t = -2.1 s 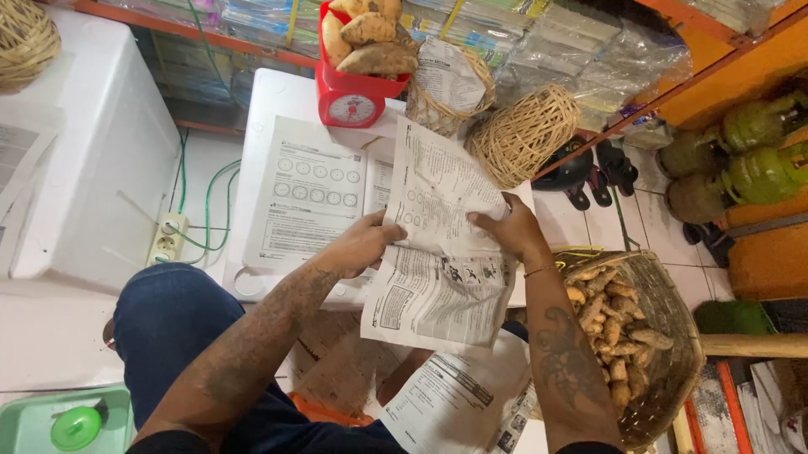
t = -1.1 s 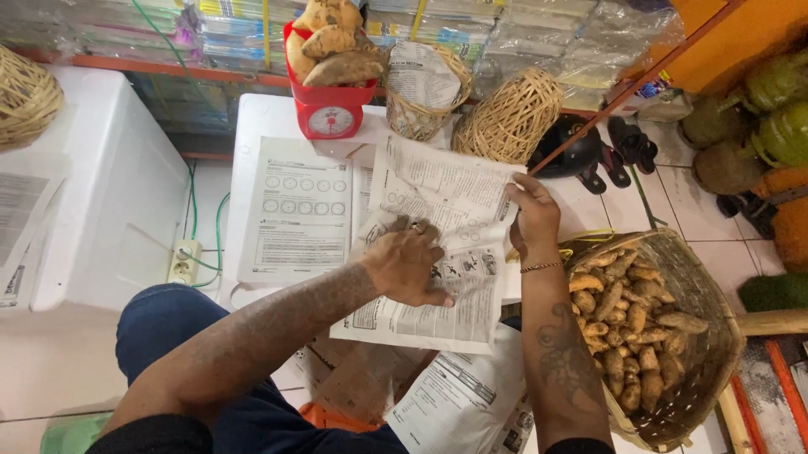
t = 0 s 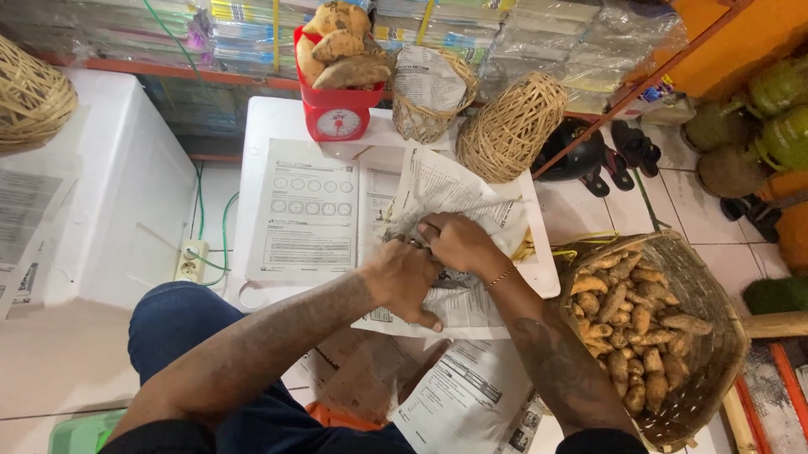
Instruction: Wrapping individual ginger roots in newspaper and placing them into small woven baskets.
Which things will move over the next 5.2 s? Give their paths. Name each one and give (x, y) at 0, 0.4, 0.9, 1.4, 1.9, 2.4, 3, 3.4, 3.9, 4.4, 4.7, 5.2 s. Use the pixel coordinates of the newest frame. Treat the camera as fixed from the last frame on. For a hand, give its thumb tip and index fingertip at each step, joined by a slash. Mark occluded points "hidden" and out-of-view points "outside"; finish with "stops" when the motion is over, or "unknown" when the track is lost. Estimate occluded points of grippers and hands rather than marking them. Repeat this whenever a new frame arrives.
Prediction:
printed paper sheet: (442, 237) (434, 240) (435, 247) (432, 248) (432, 254) (433, 249) (440, 243) (437, 241) (437, 254) (440, 259) (429, 244) (417, 242)
left hand: (444, 326)/(425, 285) (410, 288)/(413, 285) (405, 278)/(401, 292) (433, 306)/(414, 290) (407, 279)/(399, 289) (423, 291)/(410, 282) (426, 275)/(412, 269) (419, 303)/(412, 277) (393, 260)/(384, 275) (402, 282)/(411, 259) (393, 246)/(351, 193) (367, 231)/(374, 234)
right hand: (417, 221)/(423, 229) (406, 246)/(410, 247) (420, 261)/(425, 256) (432, 247)/(437, 246) (430, 259)/(413, 243) (434, 245)/(426, 233) (462, 331)/(470, 327) (439, 262)/(445, 262) (420, 243)/(422, 203) (453, 217)/(470, 174) (483, 223)/(491, 207) (490, 243)/(494, 223)

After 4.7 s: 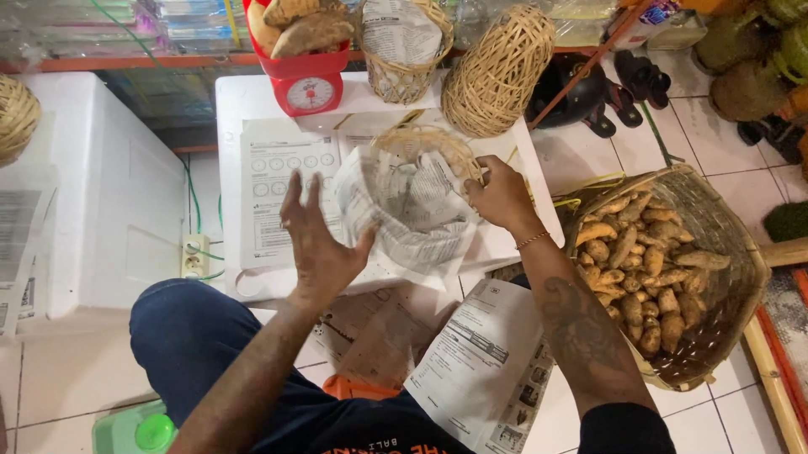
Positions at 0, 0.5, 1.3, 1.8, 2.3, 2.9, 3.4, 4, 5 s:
printed paper sheet: (408, 214) (402, 212) (405, 205) (406, 187) (392, 178) (412, 176) (417, 171) (407, 164) hidden
printed paper sheet: (482, 363) (482, 363) (482, 363) (482, 363) (482, 363) (482, 363) (479, 360) (475, 357) (433, 228)
small woven basket: (427, 180) (432, 182) (442, 181) (446, 178) (428, 186) (417, 199) (433, 192) (424, 182) hidden
left hand: (372, 220)/(315, 172) (347, 208)/(357, 210) (353, 209)/(382, 198) (318, 196)/(313, 189) (398, 248)/(403, 249) (378, 225)/(377, 230) (396, 222)/(403, 223) (396, 223)/(406, 225) (387, 229)/(395, 223)
right hand: (469, 183)/(478, 164) (480, 204)/(483, 181) (484, 210)/(489, 191) (475, 216)/(488, 196) (449, 229)/(487, 204) (421, 232)/(423, 226) (486, 275)/(508, 268) (512, 318)/(512, 282) (504, 157)/(504, 142)

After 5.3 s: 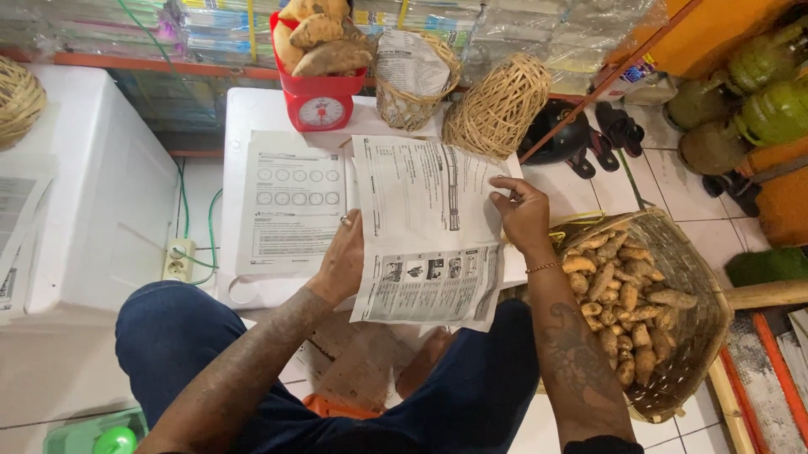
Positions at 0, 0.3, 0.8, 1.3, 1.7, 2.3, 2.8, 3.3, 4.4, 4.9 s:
printed paper sheet: (429, 231) (430, 225) (440, 224) (450, 221) (455, 218) (457, 217) (452, 222) (452, 222) (447, 228) (447, 230)
left hand: (380, 244)/(382, 232) (386, 260)/(388, 261) (391, 259)/(385, 249) (403, 239)/(393, 247) (407, 244)/(400, 245) (410, 241)/(419, 234) (411, 238)/(397, 245) (420, 275)/(424, 238) (416, 256)/(405, 254) (407, 242)/(398, 243)
right hand: (492, 196)/(491, 180) (500, 185)/(496, 171) (505, 187)/(500, 176) (510, 207)/(512, 193) (439, 227)/(433, 203) (429, 229)/(432, 210) (423, 228)/(420, 214) (425, 235)/(422, 236) (432, 245)/(439, 248) (440, 246)/(446, 242)

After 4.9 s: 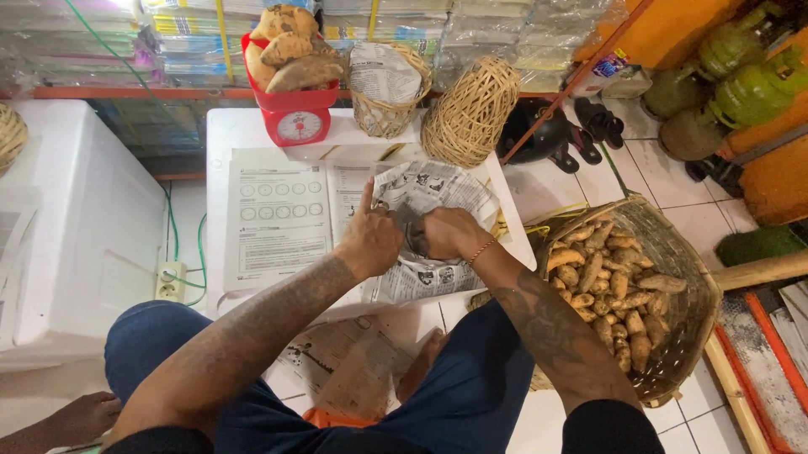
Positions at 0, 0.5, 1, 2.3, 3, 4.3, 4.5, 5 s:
left hand: (389, 242)/(381, 244) (386, 232)/(380, 237) (401, 263)/(408, 211) (399, 182)/(393, 180) (387, 187)/(380, 183) (380, 188)/(378, 187) stops
right hand: (426, 246)/(431, 242) (425, 239)/(431, 237) (424, 259)/(418, 245) (426, 270)/(420, 255) (416, 282)/(409, 255) (415, 250)/(424, 259) (407, 259)/(402, 253) (420, 253)/(417, 247)

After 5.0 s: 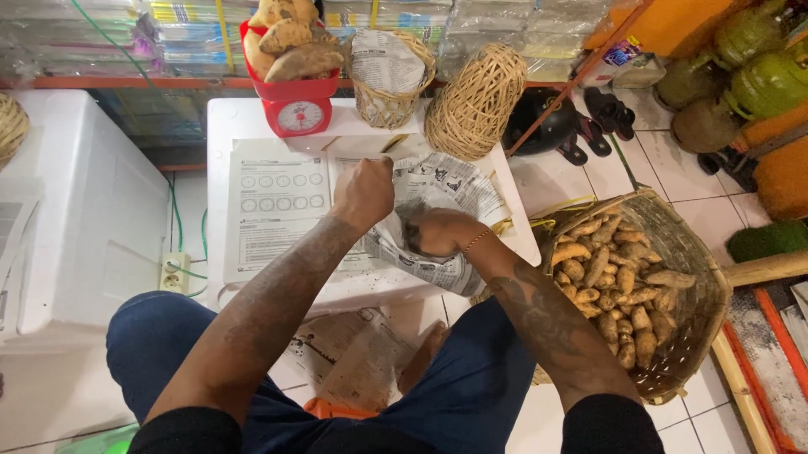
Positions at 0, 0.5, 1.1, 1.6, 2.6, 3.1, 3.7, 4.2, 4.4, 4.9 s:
printed paper sheet: (432, 217) (430, 216) (428, 213) (417, 220) (405, 203) (403, 201) (410, 213) (395, 214) (396, 211) (381, 202)
left hand: (380, 179)/(384, 177) (379, 183)/(382, 181) (377, 189)/(376, 179) (376, 184)/(369, 171) (428, 256)/(422, 245) (407, 252)/(409, 259) (406, 267)/(406, 268) (399, 254)/(406, 255) (390, 251)/(406, 244) (381, 245)/(392, 243)
right hand: (421, 246)/(419, 240) (401, 238)/(402, 240) (392, 276)/(394, 233) (497, 225)/(480, 209) (471, 243)/(470, 244) (444, 246)/(437, 234) (411, 220)/(406, 184) (394, 197)/(401, 194) (366, 125)/(375, 116) (292, 44)/(289, 16)

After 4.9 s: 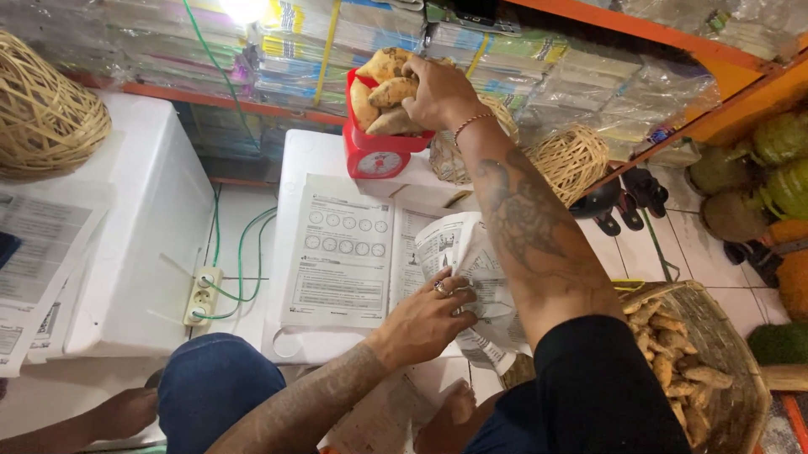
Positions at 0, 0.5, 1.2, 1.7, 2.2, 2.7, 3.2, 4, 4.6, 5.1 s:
printed paper sheet: (470, 275) (473, 275) (475, 276) (476, 274) (481, 274) (494, 277) (503, 278) (492, 278) stops
tan ginger root: (394, 92) (394, 93) (395, 94) (396, 93) (404, 87) (459, 76) (525, 215) (474, 256) (473, 259) (482, 259)
left hand: (465, 322)/(475, 321) (469, 321)/(473, 318) (470, 321)/(475, 317) (469, 319)/(475, 315) (471, 318)/(479, 312) (473, 318)/(476, 313) (475, 315)/(475, 313) (472, 313)/(469, 313) (472, 313)/(468, 311) (469, 310)/(465, 309)
right hand: (405, 103)/(405, 75) (405, 96)/(404, 75) (406, 102)/(402, 80) (410, 105)/(403, 79) (422, 101)/(408, 74) (465, 95)/(469, 68) (519, 242)/(515, 198) (478, 277)/(485, 250) (474, 275)/(477, 243) (496, 265)/(488, 240)

